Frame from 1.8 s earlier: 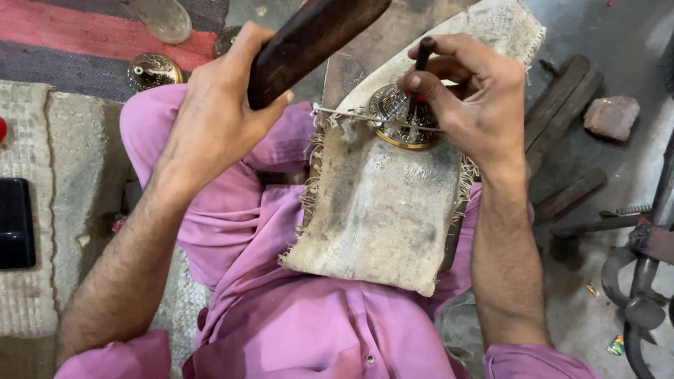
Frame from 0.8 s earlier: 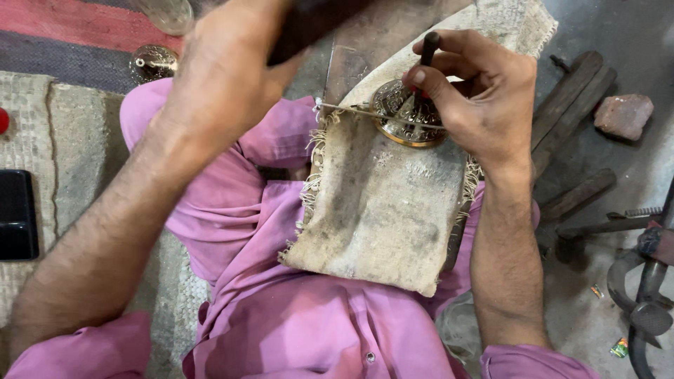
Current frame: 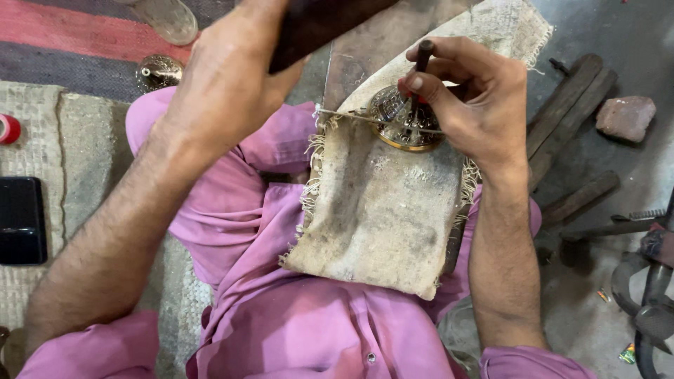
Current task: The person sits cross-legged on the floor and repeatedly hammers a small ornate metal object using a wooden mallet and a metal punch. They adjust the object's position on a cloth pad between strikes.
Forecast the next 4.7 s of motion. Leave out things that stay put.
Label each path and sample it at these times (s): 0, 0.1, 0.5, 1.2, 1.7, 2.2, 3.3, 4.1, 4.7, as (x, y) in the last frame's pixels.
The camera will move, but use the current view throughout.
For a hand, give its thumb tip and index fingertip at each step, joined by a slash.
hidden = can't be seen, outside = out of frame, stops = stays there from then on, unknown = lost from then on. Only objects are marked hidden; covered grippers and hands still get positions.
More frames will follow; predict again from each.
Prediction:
dark wooden mallet: (311, 23) (306, 35) (305, 35) (290, 59) (315, 31) (314, 37) (329, 31) (317, 32) (294, 87)
metal punch: (419, 76) (419, 76) (420, 78) (426, 81) (422, 86) (427, 80) (428, 75) (427, 77) (482, 59)
left hand: (293, 59)/outside (280, 61)/(301, 2) (279, 59)/(304, 5) (345, 111)/(302, 39) (292, 70)/(308, 8) (309, 71)/outside (299, 58)/outside (296, 41)/outside (287, 125)/(289, 70)
right hand: (412, 74)/(417, 58) (415, 74)/(418, 59) (416, 75)/(418, 56) (422, 89)/(420, 69) (417, 92)/(418, 73) (419, 84)/(423, 67) (422, 81)/(421, 61) (421, 83)/(419, 66) (475, 56)/(473, 49)

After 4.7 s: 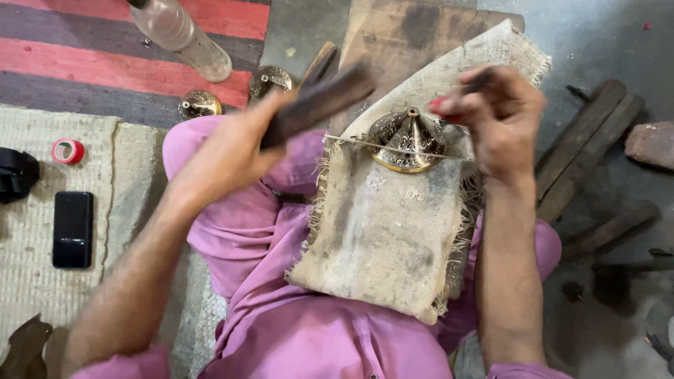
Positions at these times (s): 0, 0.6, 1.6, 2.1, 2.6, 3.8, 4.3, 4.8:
dark wooden mallet: (295, 116) (275, 185) (287, 177) (296, 112) (281, 98) (305, 70) (313, 63) (306, 70)
metal punch: (471, 87) (502, 114) (407, 103) (395, 103) (398, 100) stops
ornate brass cone: (406, 141) (423, 141) (407, 140) stops
left hand: (288, 150)/(291, 101) (434, 169)/(409, 103) (329, 182)/(322, 105) (293, 151)/(276, 111) (270, 119)/(277, 67) (292, 98)/(290, 36) (288, 97)/(302, 39) (290, 94)/(296, 38)
right hand: (463, 86)/(461, 79) (501, 114)/(501, 101) (401, 109)/(398, 85) (393, 107)/(389, 83) (393, 98)/(389, 75) (397, 97)/(401, 76) (399, 97)/(398, 77) (402, 99)/(398, 76)

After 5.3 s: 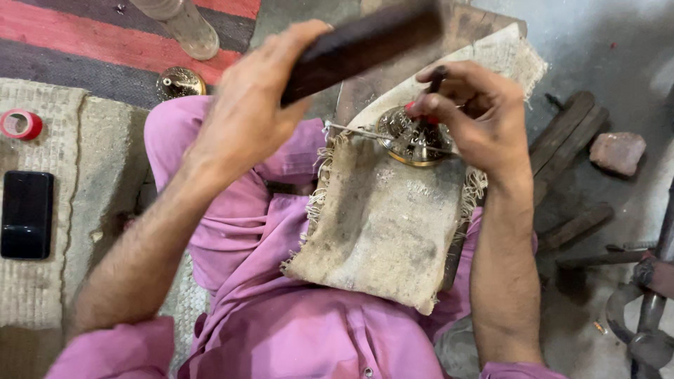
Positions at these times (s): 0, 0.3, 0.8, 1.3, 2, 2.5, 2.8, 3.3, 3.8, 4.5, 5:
dark wooden mallet: (326, 63) (307, 66) (308, 85) (293, 53) (313, 45) (322, 63) (328, 53) (318, 43) (290, 77) (245, 203) (245, 203)
metal punch: (431, 95) (433, 101) (422, 107) (431, 101) (431, 100) (430, 102) (432, 100) (435, 101) (479, 89) hidden hidden
ornate brass cone: (415, 136) (415, 136) (415, 136) (415, 136) (415, 136) (415, 136) (415, 136) (415, 136) (415, 136) (421, 138) (348, 5)
thin white string: (390, 138) (390, 138) (390, 138) (390, 138) (390, 138) (390, 138) (390, 138) (390, 138) (390, 138) (421, 146) (400, 137)
left hand: (314, 94)/(320, 23) (343, 116)/(311, 45) (312, 101)/(332, 38) (327, 81)/(304, 12) (324, 81)/(346, 17) (322, 70)/(351, 15) (334, 75)/(353, 8) (314, 74)/(352, 24) (293, 113)/(307, 57) (448, 123)/(405, 98) (353, 32)/outside
right hand: (424, 93)/(422, 76) (428, 110)/(425, 86) (424, 120)/(418, 99) (423, 110)/(428, 91) (425, 104)/(425, 84) (428, 103)/(427, 78) (426, 104)/(423, 85) (430, 107)/(427, 92) (471, 87)/(473, 75) (475, 133)/(487, 120) (485, 130)/(467, 114)

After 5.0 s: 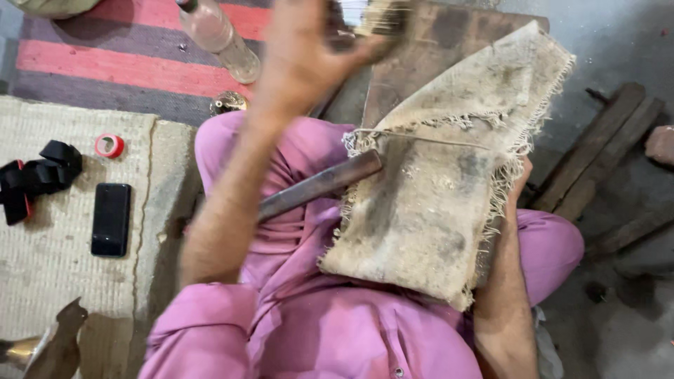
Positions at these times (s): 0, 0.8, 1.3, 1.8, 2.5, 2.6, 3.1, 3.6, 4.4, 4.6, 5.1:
metal punch: hidden hidden hidden hidden (484, 144) (487, 143) (459, 167) (465, 174) (466, 153) (501, 151) (504, 162)
ornate brass cone: (369, 23) (221, 94) (207, 99) stops
ornate brass cone: (295, 89) (295, 89) (295, 89) (288, 88) (344, 34) (362, 47) (417, 57) (410, 132) (399, 136) stops
thin white string: (427, 139) (427, 139) (427, 139) (427, 139) (413, 131) (415, 133) (383, 149) (424, 145) (421, 135) (431, 131) (430, 132)
left hand: (374, 46)/outside (235, 84)/(205, 67) (271, 86)/(270, 59) (306, 70)/(295, 49) (344, 43)/outside (360, 62)/(346, 7) (419, 64)/(418, 28) (416, 147)/(414, 126) (377, 159)/(402, 124) (382, 143)/(406, 119) (389, 138)/(410, 120)
right hand: (513, 127)/(494, 113) (477, 130)/(466, 125) (477, 127)/(467, 124) (488, 138)/(479, 135) (446, 146)/(441, 139) (446, 148)/(445, 157) (422, 177)/(414, 174) (429, 176)/(435, 160) (429, 150)/(438, 141) (482, 135)/(491, 124) (459, 142)/(457, 132)

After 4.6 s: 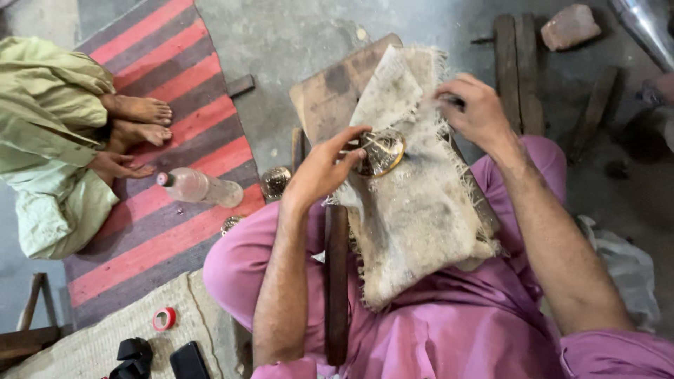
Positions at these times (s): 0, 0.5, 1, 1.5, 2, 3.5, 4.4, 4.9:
dark wooden mallet: (337, 284) (337, 284) (337, 284) (337, 284) (365, 271) (315, 144) (296, 146) (314, 135)
metal punch: (451, 100) (459, 105) (467, 110) (455, 101) (441, 90) (376, 122) hidden hidden
ornate brass cone: (379, 152) (385, 149) (385, 148) (385, 139) (373, 148) stops
thin white string: (395, 124) (400, 130) (394, 138) (401, 132) (350, 147) stops
left hand: (365, 152)/(369, 126) (368, 146)/(373, 126) (378, 147)/(374, 125) (364, 134)/(361, 113) (355, 273)/(335, 237) (276, 143)/(285, 94) (268, 129)/(287, 92) (272, 128)/(297, 87)
right hand: (430, 100)/(429, 89) (425, 121)/(418, 116) (450, 80)/(450, 65) (441, 116)/(434, 104) (445, 91)/(442, 76) (371, 131)/(369, 117) (368, 136)/(366, 122) (371, 139)/(368, 125)

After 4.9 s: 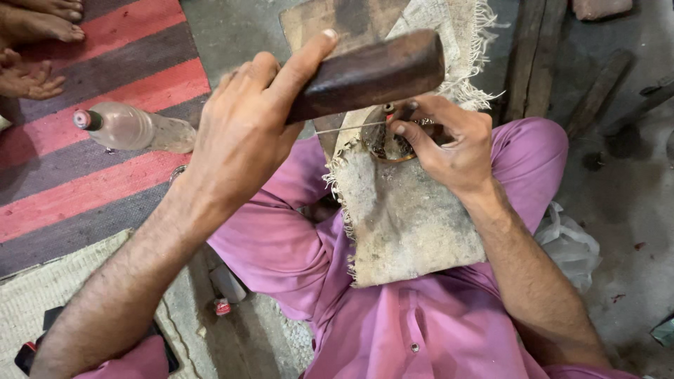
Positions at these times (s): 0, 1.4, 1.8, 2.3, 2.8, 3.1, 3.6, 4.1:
dark wooden mallet: (311, 93) (304, 80) (320, 42) (309, 78) (334, 64) (310, 57) (344, 36) (291, 58)
metal punch: hidden (406, 108) (413, 109) hidden hidden hidden (416, 101) (419, 99)
left hand: (278, 96)/(329, 47) (284, 117)/(303, 39) (319, 94)/(307, 6) (295, 86)/(347, 21) (310, 85)/(351, 9) (300, 64)/(351, 9) (309, 79)/outside (281, 71)/(334, 13)
right hand: (399, 124)/(400, 107) (403, 121)/(402, 98) (404, 122)/(410, 98) (404, 122)/(406, 105) (404, 121)/(407, 100) (405, 119)/(405, 105) (409, 113)/(410, 93) (410, 109)/(409, 92)

